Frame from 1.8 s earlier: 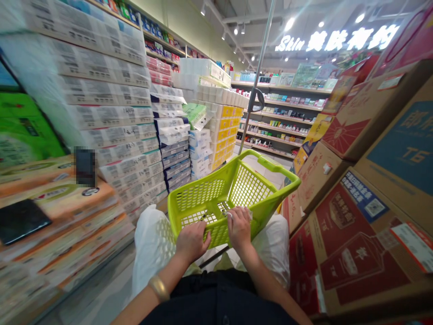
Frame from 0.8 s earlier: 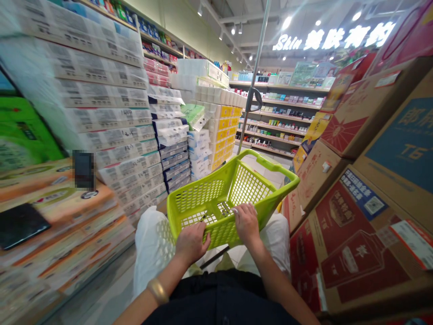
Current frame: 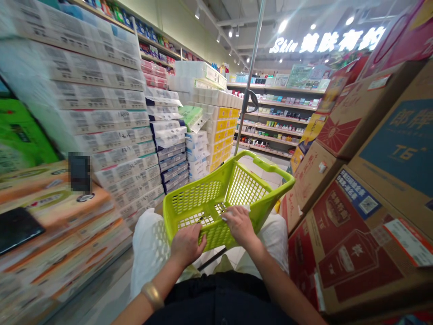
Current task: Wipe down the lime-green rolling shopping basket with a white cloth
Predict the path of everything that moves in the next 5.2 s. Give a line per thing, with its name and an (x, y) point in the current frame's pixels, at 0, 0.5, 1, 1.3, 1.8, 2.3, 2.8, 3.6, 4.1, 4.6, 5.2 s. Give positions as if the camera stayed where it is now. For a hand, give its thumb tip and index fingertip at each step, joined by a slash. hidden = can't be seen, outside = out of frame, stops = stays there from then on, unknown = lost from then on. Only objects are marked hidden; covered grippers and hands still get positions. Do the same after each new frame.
white cloth: (238, 209) (237, 210) (226, 217) (241, 210) (245, 209) (245, 208) (233, 213) (248, 207) stops
right hand: (227, 217)/(222, 217) (226, 217)/(222, 217) (210, 229)/(207, 221) (227, 218)/(223, 217) (230, 215)/(225, 215) (231, 214)/(226, 214) (220, 220)/(215, 220) (234, 210)/(230, 212) stops

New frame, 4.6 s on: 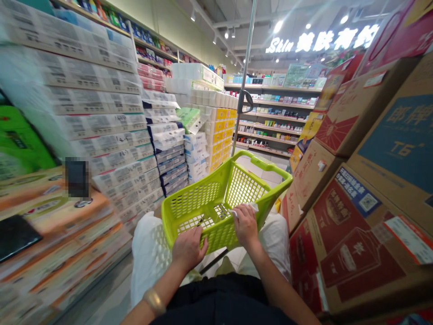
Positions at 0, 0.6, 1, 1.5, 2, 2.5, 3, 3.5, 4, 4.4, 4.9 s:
white cloth: (248, 208) (246, 208) (241, 211) (239, 211) (234, 212) (231, 215) (230, 214) (229, 214) (232, 213) (223, 218) (225, 217)
right hand: (234, 213)/(229, 212) (232, 214)/(227, 213) (228, 218)/(223, 215) (227, 219)/(221, 216) (222, 223)/(216, 219) (217, 227)/(211, 221) (217, 226)/(210, 221) (217, 228)/(210, 222) (220, 225)/(213, 220) (212, 231)/(204, 226) (214, 229)/(207, 224)

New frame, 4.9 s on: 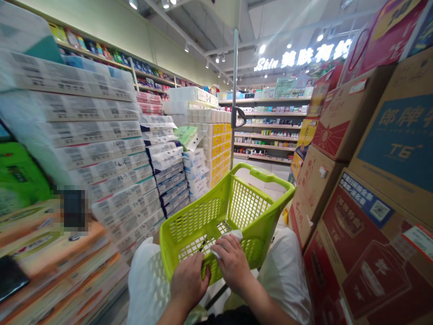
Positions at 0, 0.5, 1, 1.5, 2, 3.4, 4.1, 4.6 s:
white cloth: (230, 237) (228, 237) (228, 238) (228, 237) (225, 237) (262, 211) (278, 204) (253, 212)
left hand: (205, 264)/(204, 260) (206, 264)/(204, 259) (205, 264)/(204, 260) (205, 263)/(204, 257) (205, 262)/(205, 258) (185, 242)/(184, 246) (184, 232)/(182, 240) (228, 230)/(228, 211)
right hand: (219, 253)/(210, 249) (215, 255)/(207, 250) (216, 255)/(206, 250) (214, 255)/(206, 249) (212, 256)/(204, 251) (251, 217)/(244, 214) (266, 205)/(263, 206) (237, 218)/(234, 216)

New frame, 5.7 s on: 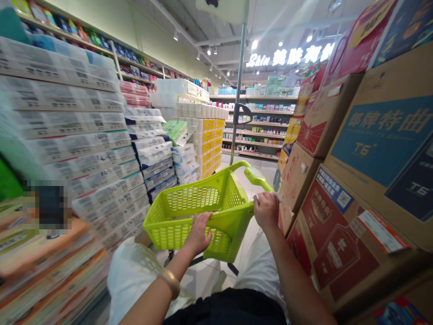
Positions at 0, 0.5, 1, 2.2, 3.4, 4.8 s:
white cloth: (260, 198) (262, 201) (264, 203) (249, 206) (258, 201) (260, 200)
left hand: (208, 231)/(213, 214) (201, 233)/(204, 219) (198, 238)/(204, 222) stops
right hand: (256, 196)/(254, 201) (248, 203)/(246, 204) (249, 205)/(247, 208) (237, 207)/(234, 207) (252, 201)/(248, 200) (253, 200)/(249, 199)

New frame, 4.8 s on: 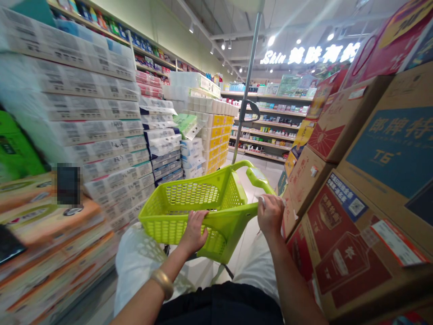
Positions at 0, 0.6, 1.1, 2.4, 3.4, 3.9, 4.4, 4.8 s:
lime-green rolling shopping basket: (211, 212) (211, 212) (210, 212) (211, 212) (212, 211) (218, 205) (219, 198) (221, 201)
white cloth: (267, 199) (267, 198) (241, 207) (244, 206) (269, 201) (261, 206) (267, 203) (263, 210)
left hand: (204, 228)/(209, 213) (204, 228)/(210, 213) (204, 228)/(209, 214) (204, 228)/(209, 213) (200, 227)/(210, 207) (199, 217)/(209, 202) (254, 220)/(263, 198) (257, 218)/(256, 214)
right hand: (260, 198)/(255, 197) (262, 198)/(257, 197) (226, 214)/(221, 209) (231, 212)/(225, 207) (265, 200)/(261, 205) (258, 204)/(254, 205) (267, 203)/(261, 202) (266, 211)/(258, 209)

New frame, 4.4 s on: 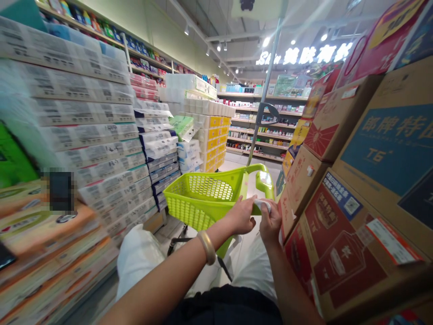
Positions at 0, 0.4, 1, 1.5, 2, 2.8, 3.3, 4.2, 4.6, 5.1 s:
lime-green rolling shopping basket: (216, 200) (218, 204) (214, 202) (211, 204) (207, 200) (207, 201) (206, 203) (208, 202) (212, 200) (216, 200)
white cloth: (264, 204) (260, 211) (230, 215) (233, 198) (227, 189) (220, 194) (227, 197) (228, 202) (236, 202) (245, 201)
left hand: (252, 221)/(260, 199) (254, 220)/(254, 216) (200, 204)/(195, 216) (188, 201)/(191, 207) (202, 200)/(198, 206) (208, 206)/(204, 212) (203, 208)/(197, 216) (199, 212)/(195, 220) (206, 209)/(202, 215) (212, 209)/(207, 216)
right hand: (264, 205)/(258, 204) (262, 213)/(255, 210) (232, 220)/(224, 217) (224, 206)/(217, 202) (223, 188)/(219, 191) (207, 197)/(207, 204) (215, 203)/(211, 197) (217, 214)/(210, 205) (225, 211)/(219, 201) (233, 209)/(229, 199)

